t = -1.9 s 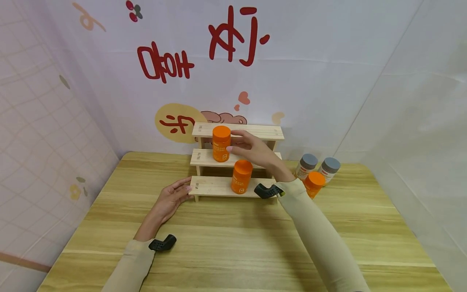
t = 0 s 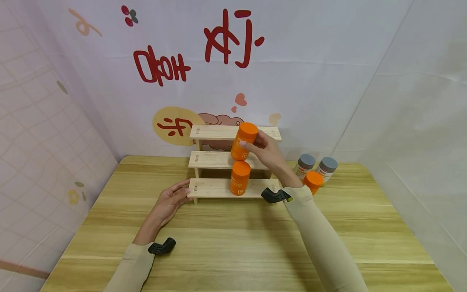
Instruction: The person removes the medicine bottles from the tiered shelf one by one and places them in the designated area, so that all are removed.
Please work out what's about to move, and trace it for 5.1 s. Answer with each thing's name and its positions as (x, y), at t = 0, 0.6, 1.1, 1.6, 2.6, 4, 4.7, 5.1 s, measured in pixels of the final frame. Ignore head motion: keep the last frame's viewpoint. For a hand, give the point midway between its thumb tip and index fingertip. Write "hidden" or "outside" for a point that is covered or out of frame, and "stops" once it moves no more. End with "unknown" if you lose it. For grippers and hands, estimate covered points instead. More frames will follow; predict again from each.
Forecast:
orange medicine bottle: (244, 141) (260, 145) (274, 152) (289, 157) (322, 161) (338, 176) (334, 188) (333, 188)
right hand: (242, 137) (259, 141) (275, 147) (291, 152) (326, 158) (343, 176) (337, 188) (337, 188)

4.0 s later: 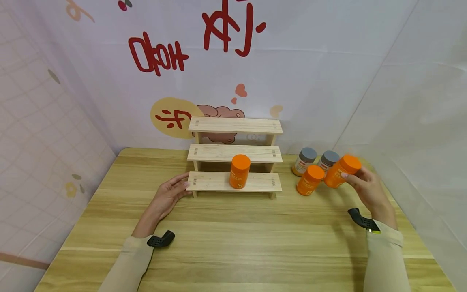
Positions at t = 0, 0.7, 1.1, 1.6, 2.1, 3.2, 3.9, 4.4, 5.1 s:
orange medicine bottle: (342, 171) (337, 183) stops
right hand: (346, 170) (339, 183) (339, 183) (338, 181) (351, 166) (317, 155) (282, 164) (262, 166) (236, 168)

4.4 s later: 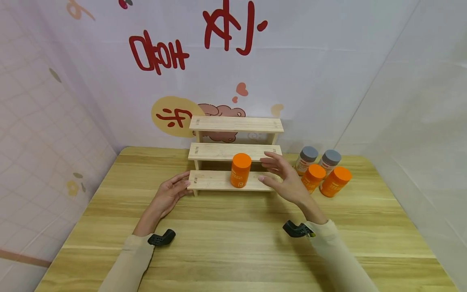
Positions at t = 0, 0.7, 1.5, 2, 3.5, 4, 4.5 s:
orange medicine bottle: (240, 170) (240, 170) (252, 169) (268, 165) (312, 198) (316, 200) (321, 202)
right hand: (263, 165) (237, 167) (251, 164) (268, 161) (313, 196) (319, 200) (324, 202)

